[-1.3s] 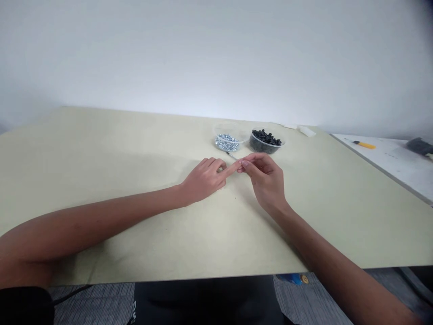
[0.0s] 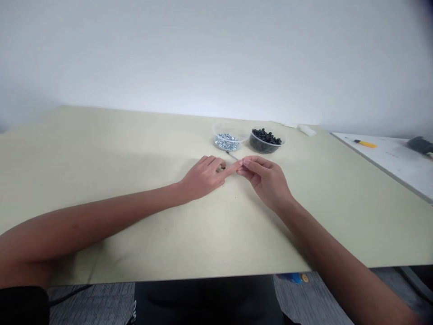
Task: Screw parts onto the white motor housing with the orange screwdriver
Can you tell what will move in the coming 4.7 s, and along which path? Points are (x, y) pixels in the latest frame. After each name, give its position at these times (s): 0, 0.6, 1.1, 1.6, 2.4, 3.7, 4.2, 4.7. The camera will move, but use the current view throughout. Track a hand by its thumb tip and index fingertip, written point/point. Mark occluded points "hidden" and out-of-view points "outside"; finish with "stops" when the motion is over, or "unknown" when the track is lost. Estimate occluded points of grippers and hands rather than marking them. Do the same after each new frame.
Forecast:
left hand: (218, 170)/(243, 162) (219, 170)/(242, 174) (219, 170)/(242, 176) (220, 171)/(241, 176) (219, 170)/(240, 176) (221, 170)/(243, 174) (219, 169)/(242, 174) (220, 171)/(240, 176)
right hand: (246, 161)/(244, 163) (241, 170)/(242, 174) (240, 171)/(243, 176) (241, 171)/(242, 176) (243, 174)/(242, 177) (245, 177)/(243, 178) (245, 175)/(243, 177) (243, 172)/(243, 177)

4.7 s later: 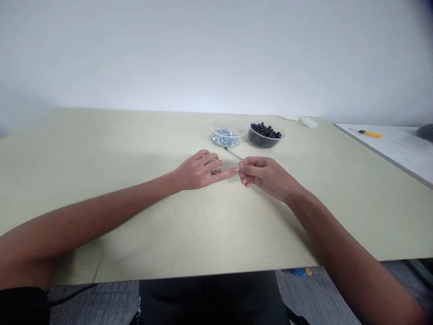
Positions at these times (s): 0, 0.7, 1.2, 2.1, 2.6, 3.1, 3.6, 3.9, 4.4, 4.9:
right hand: (240, 168)/(241, 173) (241, 172)/(240, 173) (242, 173)/(241, 173) (242, 174)/(241, 173) (244, 177)/(244, 177) (244, 180)/(244, 180) (244, 180)/(243, 180) (244, 180)/(241, 180) (243, 169)/(243, 173) (241, 170)/(243, 176)

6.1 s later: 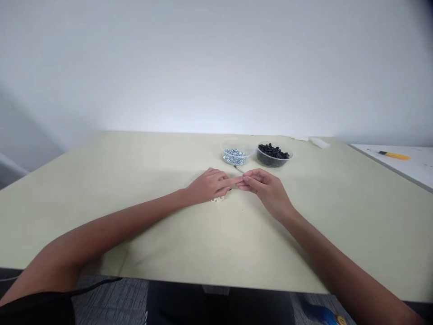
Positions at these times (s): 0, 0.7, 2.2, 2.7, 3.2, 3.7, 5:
left hand: (229, 188)/(241, 181) (222, 190)/(233, 182) (210, 185)/(207, 184) (214, 211)/(230, 204) (214, 208)/(232, 200) (224, 212)/(232, 201) (226, 214)/(224, 208)
right hand: (245, 176)/(246, 177) (236, 182)/(239, 183) (239, 186)/(243, 185) (238, 216)/(232, 203) (239, 216)/(236, 204) (237, 212)/(234, 203) (225, 214)/(228, 209)

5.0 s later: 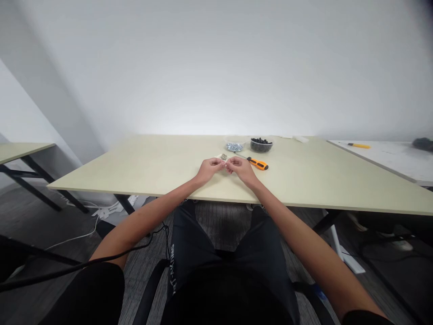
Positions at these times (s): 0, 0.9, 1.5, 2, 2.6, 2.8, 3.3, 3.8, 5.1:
orange and black screwdriver: (253, 162) (253, 162) (253, 162) (253, 162) (253, 162) (249, 160) (265, 145) (270, 149) (261, 158)
white motor housing: (223, 160) (223, 160) (223, 160) (223, 160) (223, 160) (223, 160) (223, 164) (232, 162) (233, 169)
left hand: (226, 164)/(226, 165) (225, 165)/(225, 167) (226, 166)/(225, 169) (225, 167)/(224, 170) (216, 151)/(214, 155) (224, 153)/(220, 150) (226, 157)/(226, 158) (229, 159)/(229, 161) (232, 163)/(233, 164)
right hand: (226, 164)/(228, 165) (224, 164)/(225, 167) (226, 168)/(227, 169) (225, 167)/(226, 169) (248, 156)/(251, 151) (250, 166)/(253, 160) (278, 125)/(277, 131) (276, 134)/(265, 140) (271, 131)/(263, 139)

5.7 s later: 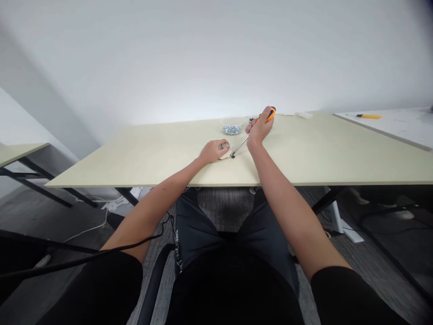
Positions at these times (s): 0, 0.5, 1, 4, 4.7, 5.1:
orange and black screwdriver: (254, 132) (253, 131) (247, 126) (402, 136) (311, 129) (261, 126)
right hand: (271, 107)/(262, 116) (270, 107)/(260, 115) (246, 110)/(254, 111) (411, 132)/(400, 131) unknown

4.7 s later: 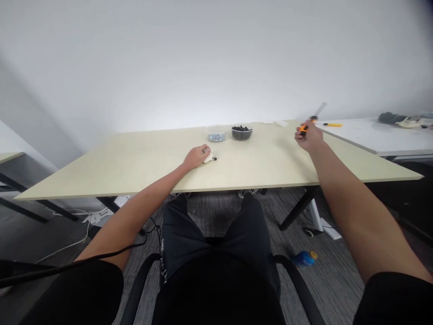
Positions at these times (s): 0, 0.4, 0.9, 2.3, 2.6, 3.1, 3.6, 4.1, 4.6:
orange and black screwdriver: (278, 137) (237, 134) (240, 140) (235, 154) stops

